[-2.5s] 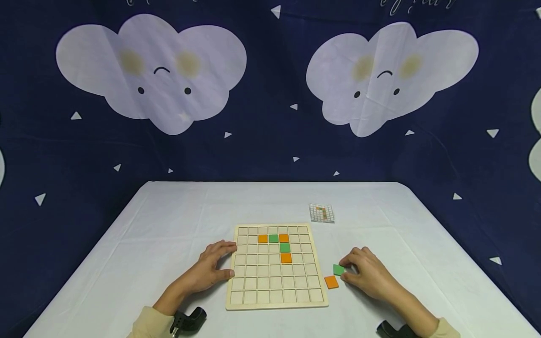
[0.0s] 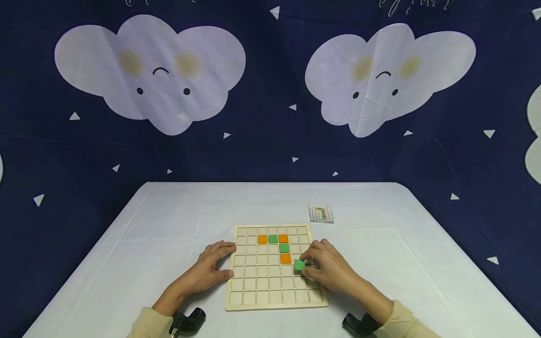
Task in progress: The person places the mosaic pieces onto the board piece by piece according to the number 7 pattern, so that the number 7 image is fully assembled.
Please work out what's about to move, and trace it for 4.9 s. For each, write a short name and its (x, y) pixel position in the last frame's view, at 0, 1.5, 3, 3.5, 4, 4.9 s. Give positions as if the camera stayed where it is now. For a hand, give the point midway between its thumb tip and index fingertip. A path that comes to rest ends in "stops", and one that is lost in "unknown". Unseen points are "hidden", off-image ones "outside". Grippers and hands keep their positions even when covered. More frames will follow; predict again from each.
green square mosaic tile: (299, 266) (288, 268) stops
right hand: (303, 267) (291, 270) (288, 272) (290, 269) (298, 264) (312, 262)

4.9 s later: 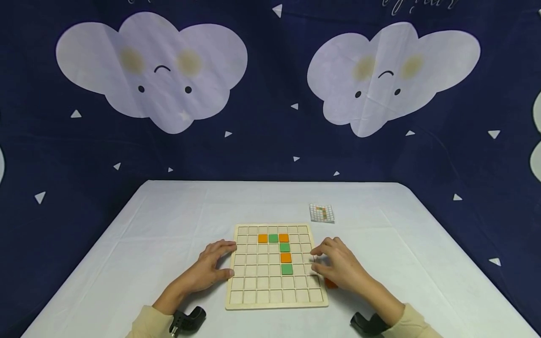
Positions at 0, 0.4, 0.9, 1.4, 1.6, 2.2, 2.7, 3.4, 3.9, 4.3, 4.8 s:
orange square mosaic tile: (330, 284) (330, 284) (330, 284) (330, 284) (330, 284) (330, 284) (331, 282) (329, 276) (317, 274) (308, 274) (301, 275)
right hand: (313, 262) (319, 265) (325, 274) (330, 283) (331, 284) (334, 285) (336, 285) (334, 279) (322, 276) (312, 276) (305, 279)

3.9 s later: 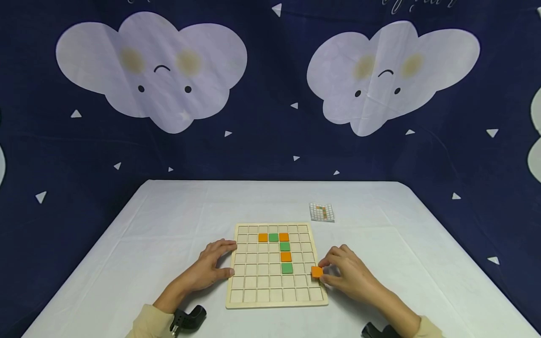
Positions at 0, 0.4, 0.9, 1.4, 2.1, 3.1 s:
orange square mosaic tile: (317, 272) (309, 273) (301, 274) (294, 277) (288, 280) (288, 281)
right hand: (322, 275) (312, 275) (305, 277) (297, 280) (292, 284) (291, 283)

